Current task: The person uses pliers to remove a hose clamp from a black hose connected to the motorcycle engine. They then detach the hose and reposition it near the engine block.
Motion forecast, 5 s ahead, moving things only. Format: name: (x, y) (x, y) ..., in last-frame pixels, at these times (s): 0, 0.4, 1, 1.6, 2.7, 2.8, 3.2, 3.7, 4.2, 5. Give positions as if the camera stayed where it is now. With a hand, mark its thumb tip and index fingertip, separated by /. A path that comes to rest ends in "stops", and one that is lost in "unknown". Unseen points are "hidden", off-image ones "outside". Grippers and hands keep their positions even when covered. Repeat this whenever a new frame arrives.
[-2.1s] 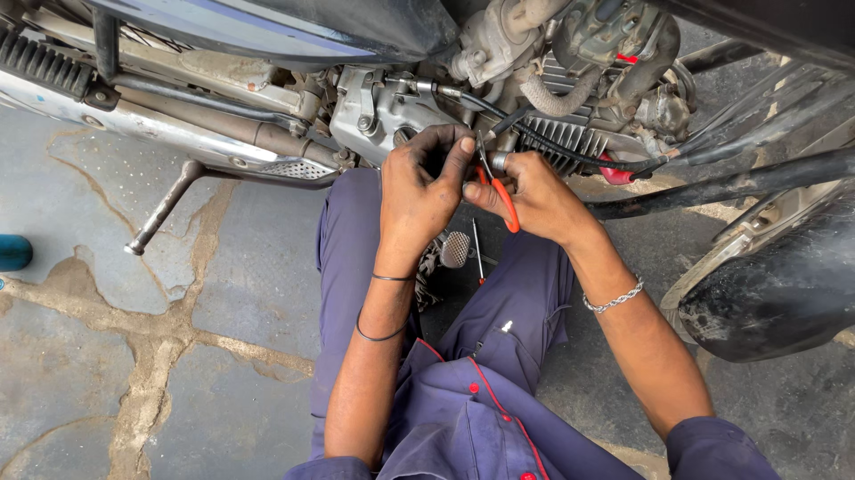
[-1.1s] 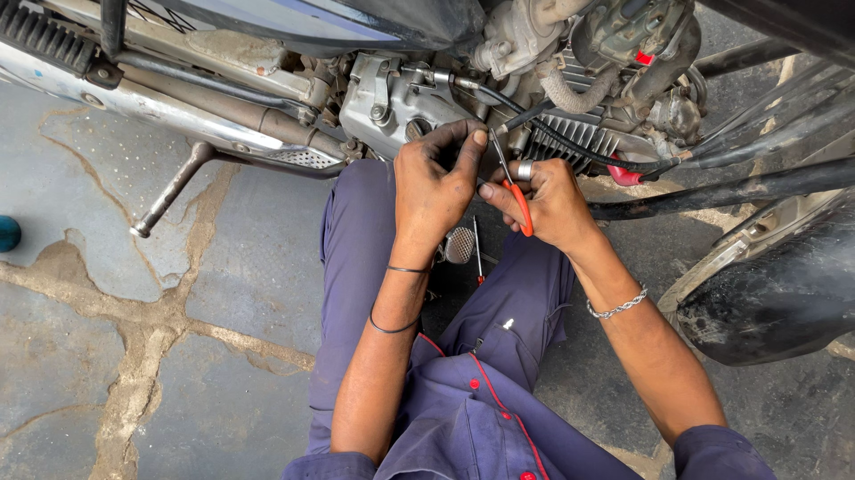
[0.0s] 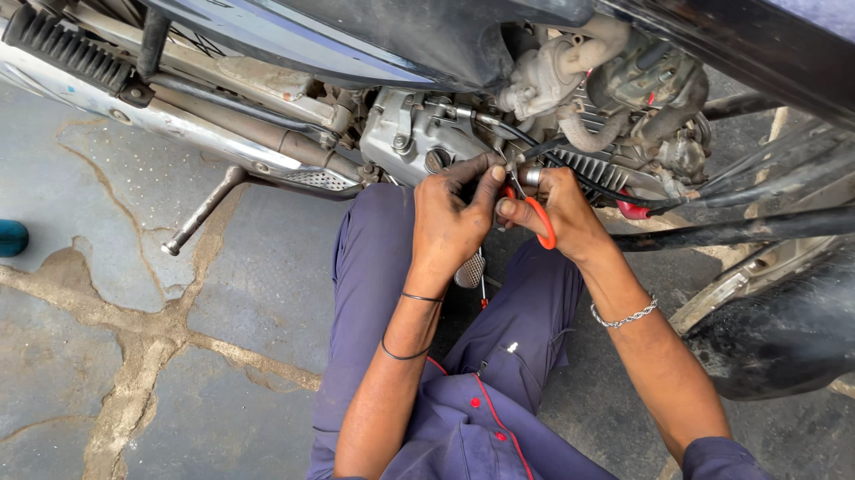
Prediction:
orange-handled scissors: (528, 201) (533, 207) (534, 197) (534, 213) (539, 220) (541, 216) (546, 209) (547, 206) (538, 213) (551, 240)
left hand: (499, 168)/(499, 162) (496, 162)/(494, 155) (497, 162)/(497, 147) (499, 163)/(499, 147) (505, 181)/(503, 170) (505, 180)/(502, 167) (506, 175)/(507, 168) (508, 180)/(508, 167) (499, 174)/(499, 163) (501, 180)/(510, 188)
right hand: (500, 204)/(498, 200) (503, 212)/(508, 221) (503, 198)/(504, 199) (509, 218)/(500, 201) (511, 223)/(506, 220) (513, 219)/(510, 220) (523, 212)/(519, 223) (526, 207)/(521, 221) (509, 218)/(512, 223) (519, 248)/(519, 221)

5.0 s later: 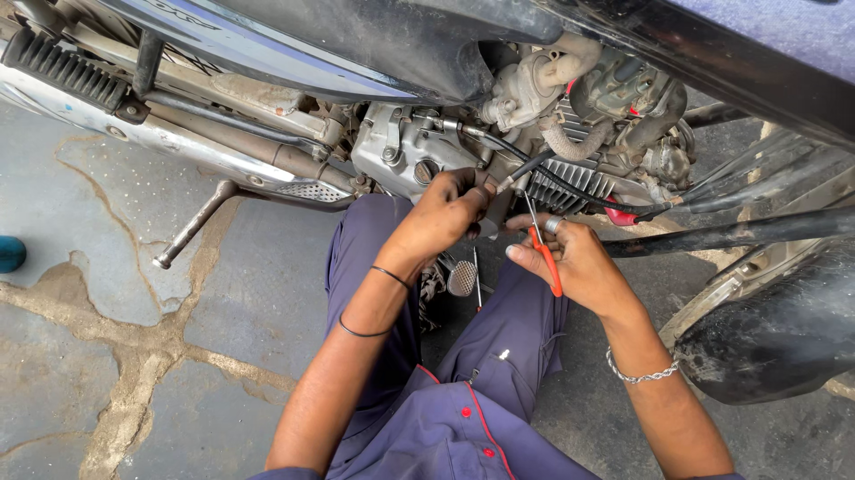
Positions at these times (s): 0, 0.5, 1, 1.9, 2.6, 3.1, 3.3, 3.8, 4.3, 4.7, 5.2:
orange-handled scissors: (542, 247) (544, 206) (535, 196) (526, 202) (536, 207) (529, 205) (529, 210) (547, 271) (481, 301) (466, 316) (514, 307)
left hand: (491, 188)/(501, 196) (484, 179)/(507, 171) (485, 191)/(484, 171) (483, 180)/(494, 200) (499, 193)/(489, 217) (479, 194)/(486, 208) (478, 184)/(492, 202) (499, 192)/(491, 206) (481, 293)/(480, 286) (467, 300)/(465, 295) (519, 282)/(507, 266)
right hand: (511, 255)/(512, 229) (518, 215)/(525, 151) (511, 186)/(516, 162) (510, 193)/(511, 170) (520, 197)/(516, 175) (509, 196)/(510, 175) (503, 213)/(509, 178) (506, 302)/(516, 210) (469, 319)/(467, 251) (490, 324)/(488, 281) (509, 321)/(505, 322)

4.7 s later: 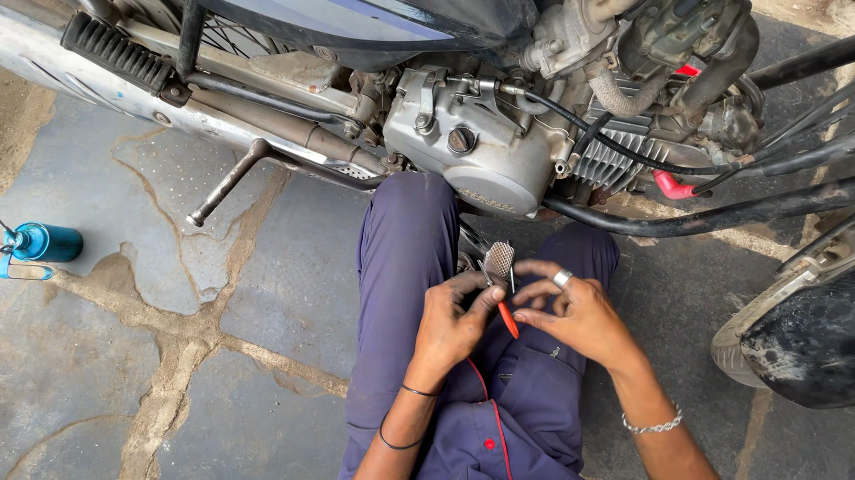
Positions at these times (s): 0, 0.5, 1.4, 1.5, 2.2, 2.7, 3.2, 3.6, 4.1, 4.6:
orange-handled scissors: (501, 305) (553, 297) (580, 231) (580, 228) (593, 231) (598, 220) (601, 228) (604, 223) (609, 239) (601, 252)
black rubber hose: (590, 135) (590, 135) (594, 153) (595, 153) (607, 154) (608, 155) (614, 158) (616, 157) (612, 159) (608, 158)
left hand: (503, 288)/(500, 283) (560, 265)/(546, 250) (543, 191)/(548, 218) (542, 192)/(548, 220) (553, 196)/(559, 213) (552, 187)/(560, 211) (551, 187)/(556, 223) (557, 193)/(569, 205) (548, 187)/(545, 223) (546, 185)/(543, 225)
right hand: (527, 318)/(524, 272) (546, 315)/(543, 316) (583, 257)/(554, 226) (580, 256)/(554, 227) (584, 266)/(568, 220) (578, 242)/(582, 236) (579, 245)/(598, 245) (580, 244)/(597, 244) (582, 256)/(618, 262) (579, 272)/(595, 277)

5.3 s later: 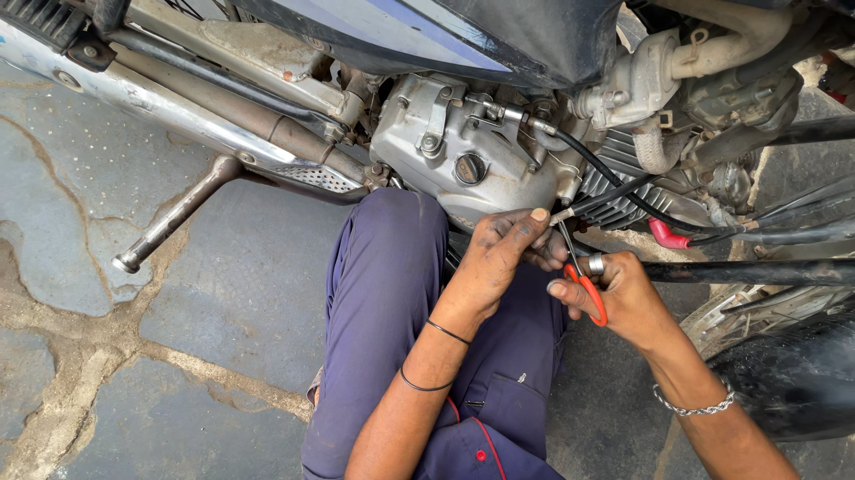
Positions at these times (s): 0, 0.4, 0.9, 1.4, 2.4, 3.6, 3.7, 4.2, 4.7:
orange-handled scissors: (577, 273) (573, 273) (570, 271) (569, 273) (565, 267) (554, 258) (555, 262) (546, 267) (580, 249)
left hand: (538, 212)/(539, 248) (541, 211)/(541, 250) (541, 215)/(554, 242) (545, 214)/(555, 245) (601, 318)/(570, 269) (533, 202)/(532, 199) (535, 201)/(536, 201) (534, 203)/(534, 200) (533, 206)/(531, 206)
right hand: (553, 288)/(566, 294) (546, 287)/(557, 293) (542, 280)/(546, 278) (542, 285)/(543, 278) (542, 284)/(552, 287) (530, 271)/(550, 285) (538, 273)/(555, 295) (562, 273)/(555, 307) (563, 254)/(599, 252)

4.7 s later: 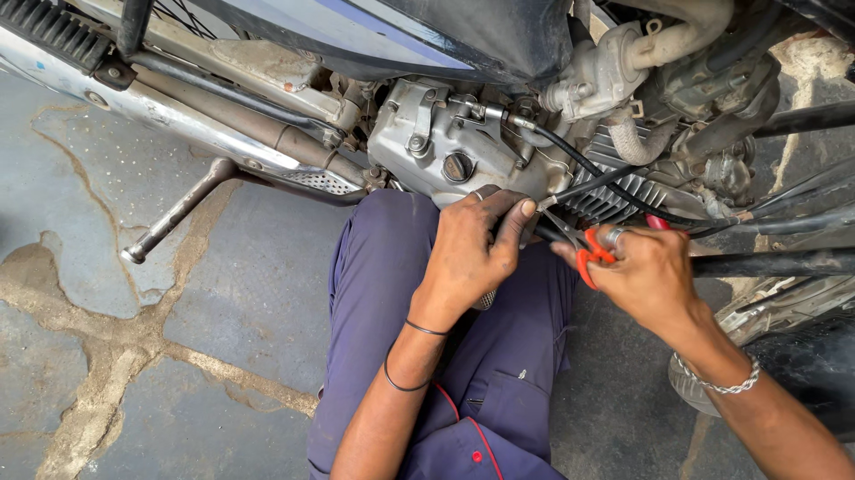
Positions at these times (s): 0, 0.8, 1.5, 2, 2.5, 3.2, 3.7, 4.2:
orange-handled scissors: (583, 248) (559, 259) (564, 240) (565, 246) (580, 240) (573, 245) (583, 243) (581, 247)
left hand: (528, 204)/(527, 205) (523, 197)/(516, 212) (529, 199)/(528, 208) (529, 202)/(525, 207) (538, 214)/(539, 216) (534, 192)/(534, 201) (543, 220)/(545, 207) (536, 211)/(538, 211)
right hand: (566, 253)/(602, 250) (529, 272)/(539, 270) (534, 256)/(565, 263) (548, 265)/(549, 271) (548, 259)/(577, 261) (547, 254)/(562, 266) (556, 258)/(568, 259) (554, 267)/(572, 274)

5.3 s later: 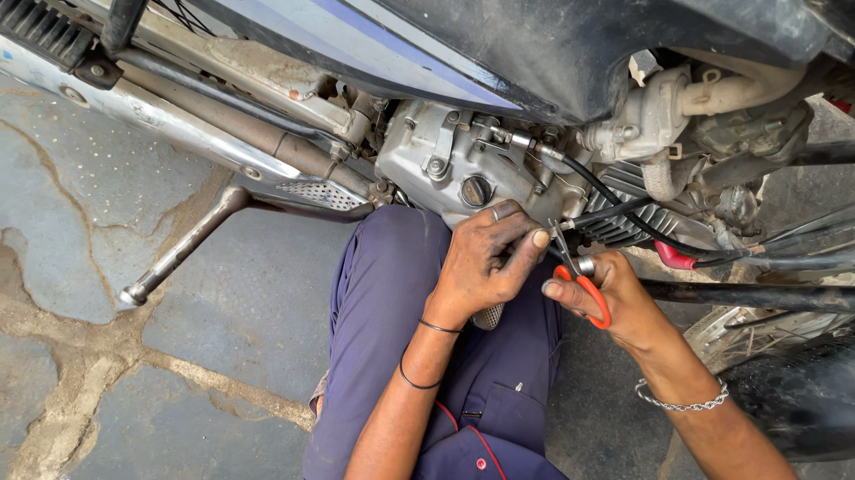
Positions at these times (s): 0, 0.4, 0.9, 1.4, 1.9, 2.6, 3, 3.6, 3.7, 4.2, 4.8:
orange-handled scissors: (574, 275) (585, 259) (586, 265) (583, 266) (592, 262) (588, 283) (591, 264) (587, 307) (597, 353) (578, 412) hidden
black rubber hose: (609, 212) (614, 213) (613, 215) (615, 214) (618, 216) (617, 214) (618, 217) (624, 217) (624, 217) (624, 217) (697, 216)
left hand: (544, 234)/(541, 236) (547, 243)/(547, 239) (550, 245)/(551, 238) (551, 245)/(552, 240) (557, 249)/(557, 241) (551, 246)/(545, 246) (555, 249)/(555, 245) (527, 228)/(528, 235) (534, 238)/(532, 236) (562, 254)/(560, 234) (669, 267)/(677, 250)
right hand: (549, 289)/(574, 298) (565, 272)/(543, 273) (556, 288)/(573, 285) (559, 287)/(569, 285) (555, 280)/(563, 280) (564, 301)/(578, 306) (583, 273)/(561, 268) (563, 326)/(561, 321) (568, 381)/(568, 355) (540, 389)/(567, 411) (523, 400)/(536, 401)

